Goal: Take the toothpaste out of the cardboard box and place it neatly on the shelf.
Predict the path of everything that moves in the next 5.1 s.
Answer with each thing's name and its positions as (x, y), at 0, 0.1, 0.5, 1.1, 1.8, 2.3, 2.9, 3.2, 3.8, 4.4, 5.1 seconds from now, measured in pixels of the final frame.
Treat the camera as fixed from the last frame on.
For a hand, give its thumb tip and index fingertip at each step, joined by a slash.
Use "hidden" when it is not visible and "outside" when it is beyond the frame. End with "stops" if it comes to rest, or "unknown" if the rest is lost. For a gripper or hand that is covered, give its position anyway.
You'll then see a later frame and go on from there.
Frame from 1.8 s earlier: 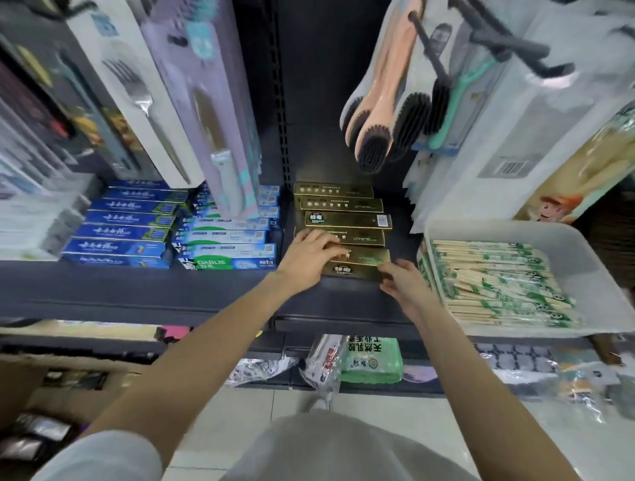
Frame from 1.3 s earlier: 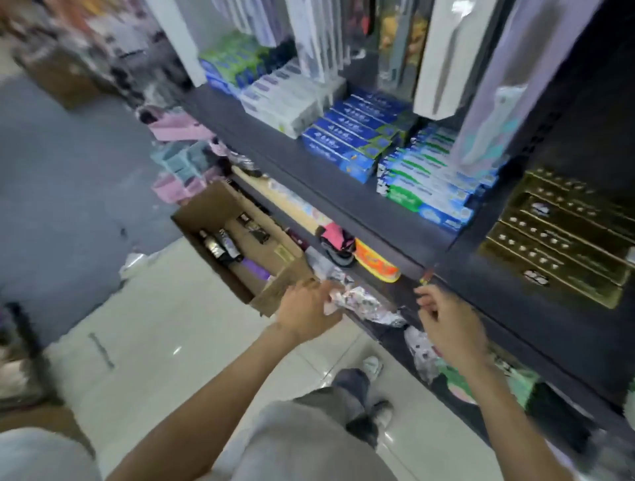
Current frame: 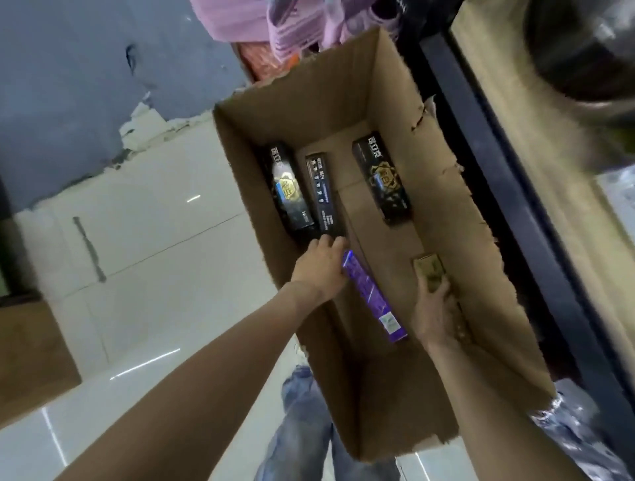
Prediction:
gold toothpaste box: (439, 290) (439, 291) (423, 278) hidden hidden hidden hidden hidden hidden hidden hidden
white and purple toothpaste box: (374, 296) (377, 295) (377, 297) outside hidden hidden hidden hidden hidden hidden hidden
left hand: (342, 270)/(343, 240) (346, 276)/(356, 248) (357, 268)/(362, 268) outside unknown

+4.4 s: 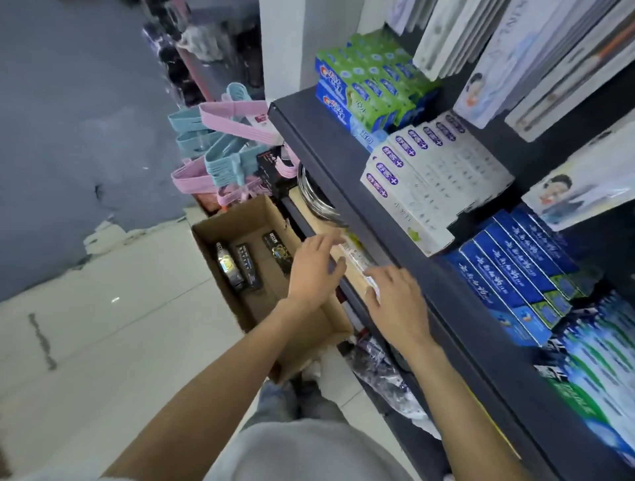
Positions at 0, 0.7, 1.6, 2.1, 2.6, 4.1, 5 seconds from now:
black toothpaste box: (229, 266) (229, 266) (241, 258) (247, 258) (250, 264) (302, 280) outside
black toothpaste box: (248, 266) (248, 266) (257, 253) (258, 255) (259, 259) (388, 320) outside
left hand: (341, 257)/(343, 240) (228, 281)/(209, 269) (241, 273)/(236, 258) (255, 262)/(236, 259) (258, 267)/(237, 254) (314, 282)/(304, 268) outside
right hand: (371, 288)/(366, 273) (248, 274)/(247, 262) (243, 276)/(251, 253) (260, 274)/(258, 250) (260, 275)/(259, 251) (390, 329)/(396, 304) outside

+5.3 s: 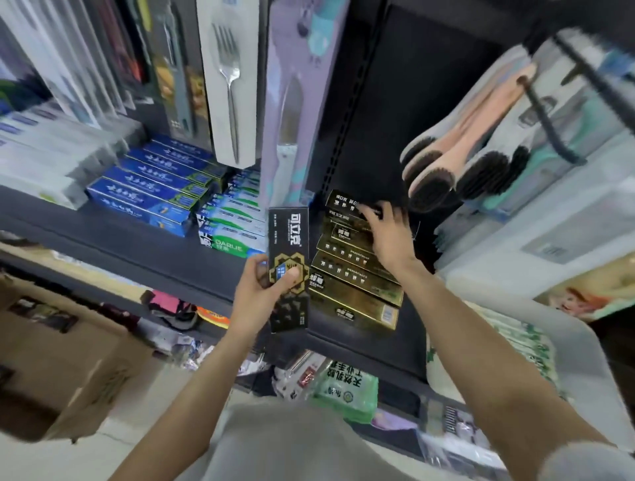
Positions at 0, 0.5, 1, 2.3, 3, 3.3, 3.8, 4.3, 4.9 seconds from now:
black toothpaste box: (289, 268) (309, 265) (368, 217) hidden hidden hidden hidden hidden hidden
black toothpaste box: (362, 213) (375, 200) stops
black toothpaste box: (44, 314) (44, 314) (44, 314) (44, 314) (35, 317) (39, 330) (47, 331) outside outside
black toothpaste box: outside outside outside outside outside outside (23, 345) outside outside
left hand: (296, 272)/(279, 260) (314, 264)/(310, 259) (324, 306)/(329, 273) outside outside/(17, 344) outside/(15, 341) outside outside outside
right hand: (387, 238)/(366, 205) (309, 293)/(320, 247) (383, 256)/(378, 220) outside (38, 337)/(42, 310) (42, 352)/(50, 317) (33, 342)/(58, 322) outside outside/(12, 336)

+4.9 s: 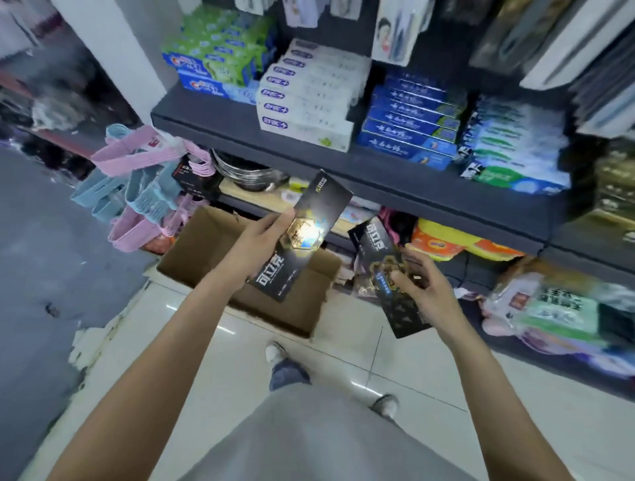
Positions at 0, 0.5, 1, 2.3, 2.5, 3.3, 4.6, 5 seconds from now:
black toothpaste box: (390, 277) outside outside outside outside outside stops
black toothpaste box: (302, 235) (493, 280) (578, 191) outside outside outside outside outside
left hand: (290, 210)/(300, 220) (530, 276)/(517, 265) (614, 185)/(596, 157) (627, 177)/(615, 139) (629, 172)/(614, 129) outside (632, 191)/(597, 135) (617, 176)/(597, 127)
right hand: (390, 273)/(396, 251) outside outside outside outside outside outside outside

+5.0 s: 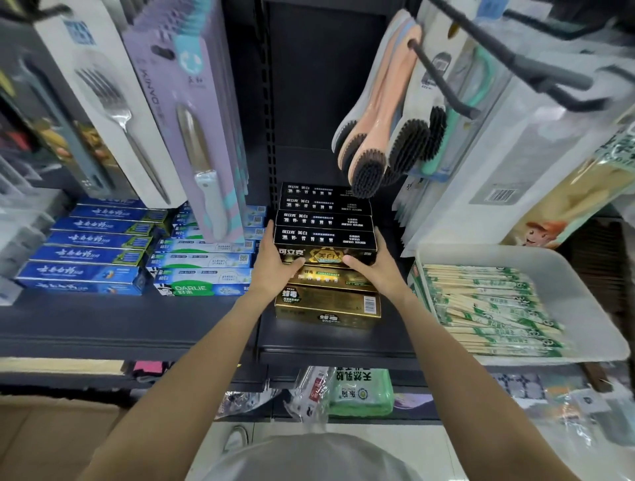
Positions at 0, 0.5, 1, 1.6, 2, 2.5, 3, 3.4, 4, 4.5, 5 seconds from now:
left hand: (305, 262)/(276, 221) (302, 260)/(275, 216) (318, 211)/(289, 187) (317, 213)/(288, 186) (306, 279)/(273, 238) (317, 309)/(272, 248) (316, 307)/(274, 248) (317, 309)/(276, 253) (319, 296)/(274, 245) (298, 251)/(275, 220) (180, 304)/(176, 278)
right hand: (341, 260)/(367, 225) (344, 262)/(365, 214) (351, 202)/(365, 197) (349, 204)/(361, 201) (350, 295)/(383, 266) (344, 313)/(363, 267) (342, 312)/(354, 268) (350, 311)/(369, 267) (358, 276)/(371, 258) (347, 270)/(373, 233) (231, 299)/(227, 278)

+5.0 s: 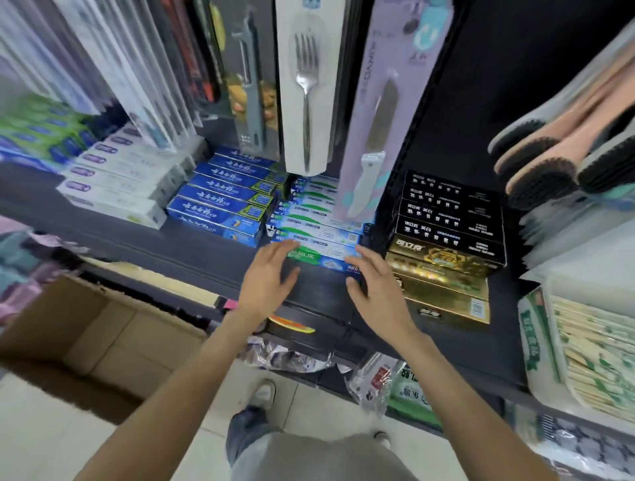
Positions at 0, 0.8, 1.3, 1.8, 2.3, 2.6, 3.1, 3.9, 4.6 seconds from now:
left hand: (295, 267)/(295, 243) (304, 253)/(307, 213) (310, 256)/(315, 212) (316, 260)/(321, 207) (318, 200)/(325, 181) (321, 199)/(324, 179) (322, 198)/(325, 178) (209, 234)/(208, 195) (214, 232)/(222, 174)
right hand: (348, 276)/(345, 255) (329, 241)/(347, 224) (331, 233)/(353, 226) (341, 222)/(355, 208) (289, 244)/(319, 228) (292, 243)/(321, 227) (291, 243)/(321, 225) (237, 233)/(263, 196) (238, 182)/(263, 168)

